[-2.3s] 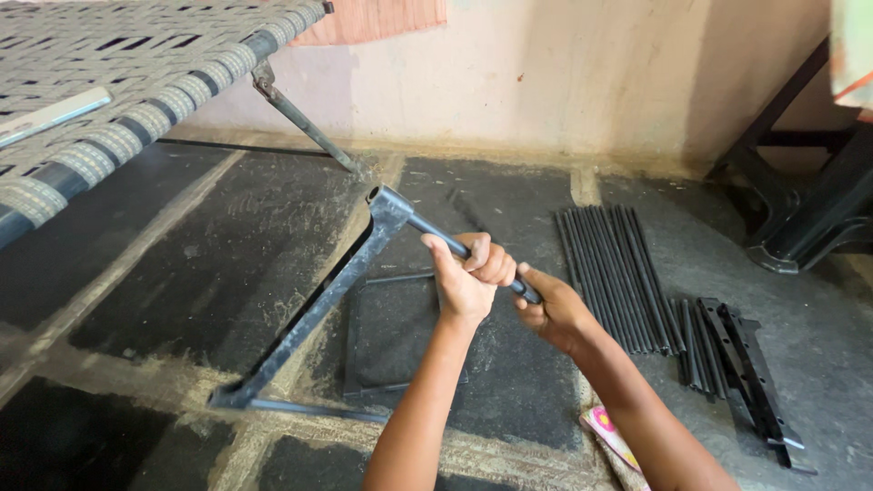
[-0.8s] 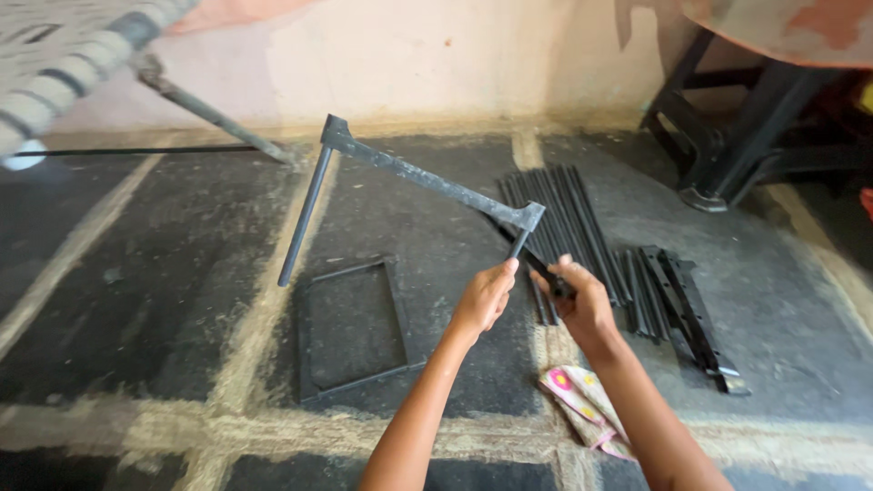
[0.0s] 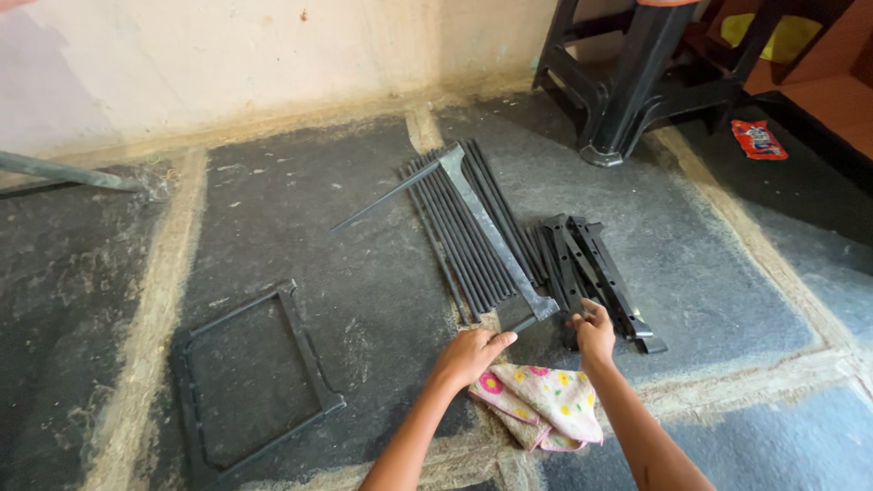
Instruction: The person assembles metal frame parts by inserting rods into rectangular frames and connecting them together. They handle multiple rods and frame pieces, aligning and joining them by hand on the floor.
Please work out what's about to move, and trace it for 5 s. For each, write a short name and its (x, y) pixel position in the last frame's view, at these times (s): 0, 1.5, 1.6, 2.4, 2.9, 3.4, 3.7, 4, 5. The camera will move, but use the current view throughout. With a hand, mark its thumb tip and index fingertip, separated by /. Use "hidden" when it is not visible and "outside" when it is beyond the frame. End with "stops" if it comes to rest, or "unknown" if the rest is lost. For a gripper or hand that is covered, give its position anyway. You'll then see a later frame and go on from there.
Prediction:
black plastic side bracket with holes: (496, 235) (246, 195) (215, 230) (236, 232) (308, 196) (390, 203) (342, 301) (334, 322) (310, 370)
black plastic side bracket with holes: (566, 282) (556, 347) stops
short black rod: (499, 337) (312, 371) (326, 383) (339, 369) (341, 376) (316, 381) (280, 361) (254, 355) (305, 401)
short black rod: (387, 195) (2, 178) outside outside (104, 181) (264, 41) (228, 141) (203, 216) (454, 333)
left hand: (516, 334)/(489, 357) (367, 326)/(355, 349) (373, 325)/(370, 357) (385, 309)/(385, 342) (401, 312)/(394, 326) (334, 302)/(335, 313) (249, 285)/(252, 275) (212, 282)/(226, 282) (348, 322)/(343, 316)
right hand: (577, 316)/(584, 300) (316, 262)/(319, 266) (306, 282)/(311, 281) (322, 289)/(327, 292) (376, 244)/(380, 264) (439, 233)/(429, 271) (402, 316)/(407, 359) (398, 323)/(404, 372) (354, 305)/(369, 296)

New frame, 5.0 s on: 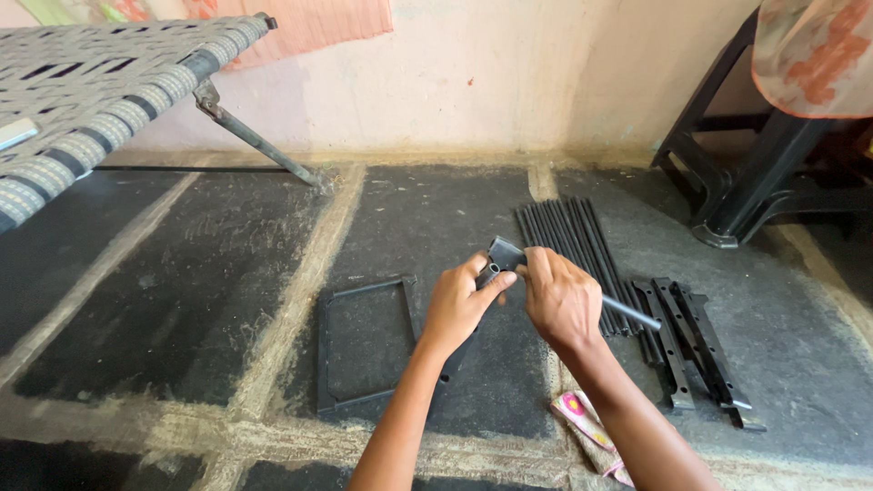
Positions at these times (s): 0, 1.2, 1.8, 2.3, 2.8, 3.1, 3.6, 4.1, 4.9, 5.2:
black plastic side bracket with holes: (475, 303) (471, 284) (470, 280) (467, 274) (459, 269) (414, 298) (457, 265) (455, 264) (453, 267) (415, 277)
short black rod: (467, 323) (463, 284) (456, 279) (457, 276) (450, 272) (432, 271) (448, 271) (447, 265) (446, 270) (415, 261)
short black rod: (589, 296) (562, 295) (573, 307) (581, 290) (567, 285) (548, 302) (562, 290) (563, 277) (565, 283) (559, 301)
left hand: (514, 272)/(503, 275) (509, 267)/(505, 238) (501, 262)/(496, 241) (495, 254)/(488, 243) (488, 249)/(480, 235) (486, 256)/(481, 228) (488, 249)/(477, 228) (480, 241)/(471, 231) (483, 251)/(474, 233) (458, 247)/(453, 235)
right hand: (520, 262)/(531, 259) (520, 260)/(528, 293) (523, 267)/(529, 296) (520, 260)/(526, 256) (514, 261)/(526, 256) (510, 266)/(513, 298) (520, 266)/(528, 270) (517, 259)/(528, 251) (518, 266)/(531, 274) (542, 263)/(524, 294)

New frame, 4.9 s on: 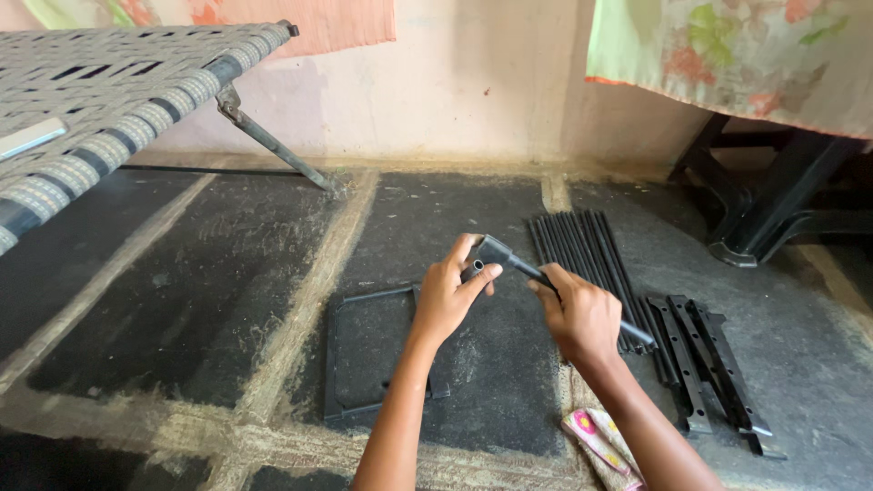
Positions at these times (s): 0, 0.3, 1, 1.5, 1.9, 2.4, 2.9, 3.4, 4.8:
black plastic side bracket with holes: (467, 280) (427, 288) (514, 319) (519, 319) (526, 325) stops
short black rod: (462, 284) (430, 274) (475, 361) (481, 373) (534, 390) (443, 406) stops
short black rod: (581, 300) (574, 318) (546, 382) (548, 379) (598, 352) (624, 367) (601, 353) (479, 368) (474, 355)
pair of black plastic brackets: (722, 366) (722, 366) (722, 366) (722, 366) (722, 366) (707, 347) (706, 329) (550, 306) (499, 308)
left hand: (499, 265)/(489, 246) (473, 260)/(468, 248) (521, 369)/(529, 364) (514, 377)/(523, 360) (574, 393)/(574, 367) (611, 398)/(625, 376) (596, 387)/(603, 355) (490, 355)/(487, 337) (479, 343)/(474, 330)
right hand: (534, 282)/(546, 289) (558, 279)/(539, 309) (529, 352)/(530, 360) (542, 359)/(539, 356) (595, 343)/(596, 338) (702, 373)/(726, 352) (714, 371)/(732, 353) (549, 343)/(567, 325) (487, 333)/(496, 317)

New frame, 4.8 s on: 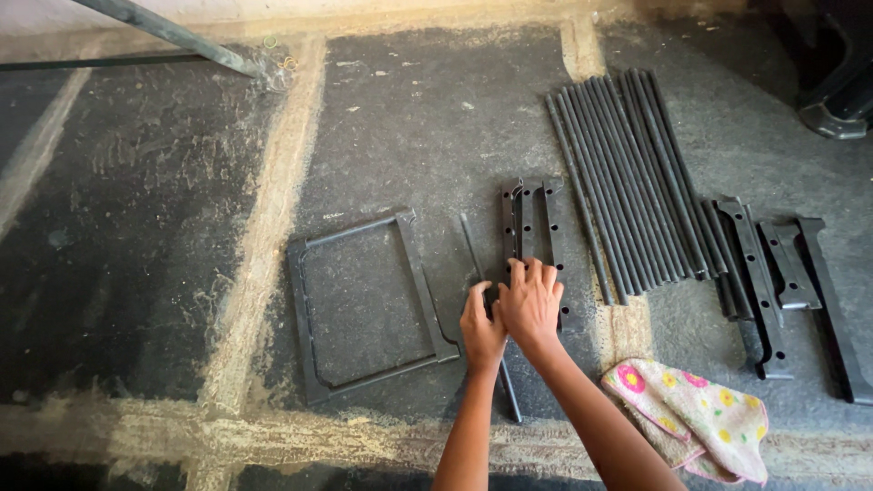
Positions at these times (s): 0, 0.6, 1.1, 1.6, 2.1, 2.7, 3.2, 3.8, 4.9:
black plastic side bracket with holes: (753, 286) (753, 286) (753, 286) (753, 286) (753, 286) (753, 286) (744, 277) (718, 216) (481, 263)
short black rod: (490, 316) (488, 315) (502, 312) (502, 317) (501, 318) (488, 311) (672, 331) (520, 349) (471, 345)
pair of black plastic brackets: (518, 245) (518, 246) (522, 260) stops
left hand: (495, 300)/(487, 283) (494, 300)/(492, 290) (506, 306)/(502, 292) (509, 310)/(505, 297) (508, 310)/(503, 298) (492, 299)/(491, 292) (685, 324)/(690, 312) (525, 329)/(507, 309) (484, 324)/(472, 318)
right hand: (504, 284)/(515, 260) (502, 288)/(510, 255) (559, 312)/(579, 282) (526, 326)/(562, 282) (530, 338)/(561, 288) (564, 325)/(591, 285) (753, 345)/(799, 329) (698, 311)/(704, 296) (569, 320)/(581, 299)

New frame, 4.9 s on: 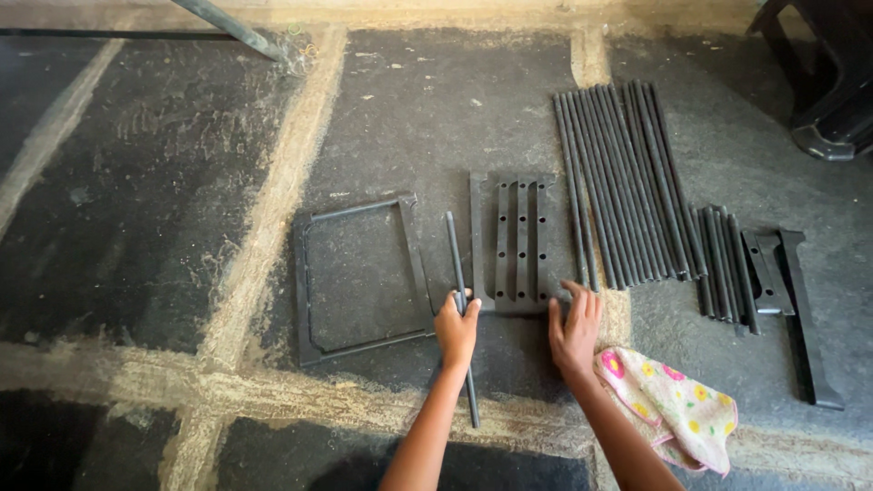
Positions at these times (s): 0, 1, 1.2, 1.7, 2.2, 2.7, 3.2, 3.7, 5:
short black rod: (444, 371) (444, 371) (444, 371) (444, 371) (444, 371) (444, 371) (444, 371) hidden (718, 223)
short black rod: (462, 318) (472, 313) (472, 314) (472, 317) (475, 319) (475, 320) (618, 282) (574, 297) (743, 232)
left hand: (476, 299)/(465, 293) (480, 300)/(471, 289) (480, 300)/(471, 292) (482, 302)/(470, 295) (491, 311)/(469, 294) (485, 304)/(469, 296) (596, 322)/(594, 299) (580, 310)/(583, 296) (667, 331)/(672, 311)
right hand: (554, 296)/(566, 278) (530, 314)/(549, 276) (527, 313)/(549, 275) (520, 316)/(550, 277) (516, 317)/(549, 277) (531, 307)/(559, 277) (610, 287)/(603, 271) (569, 327)/(570, 307) (718, 252)/(736, 224)

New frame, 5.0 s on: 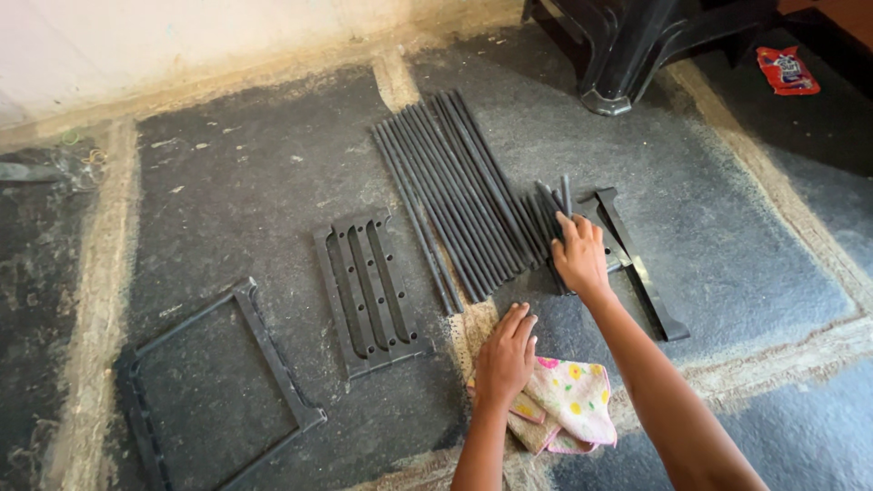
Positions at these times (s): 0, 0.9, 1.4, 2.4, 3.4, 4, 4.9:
bunch of short black rods: (552, 239) (568, 249) (574, 273) (567, 315) (576, 318) stops
left hand: (533, 337)/(532, 315) (532, 341)/(533, 323) (548, 348)/(546, 317) (548, 334)/(522, 282) (540, 332)/(535, 286) (546, 322)/(522, 278) (541, 300)/(518, 265)
right hand: (556, 242)/(561, 212) (568, 289)/(578, 249) (577, 312)/(587, 271) (569, 353)/(589, 301) (543, 332)/(573, 282) (654, 348)/(669, 319) (655, 341)/(655, 321)

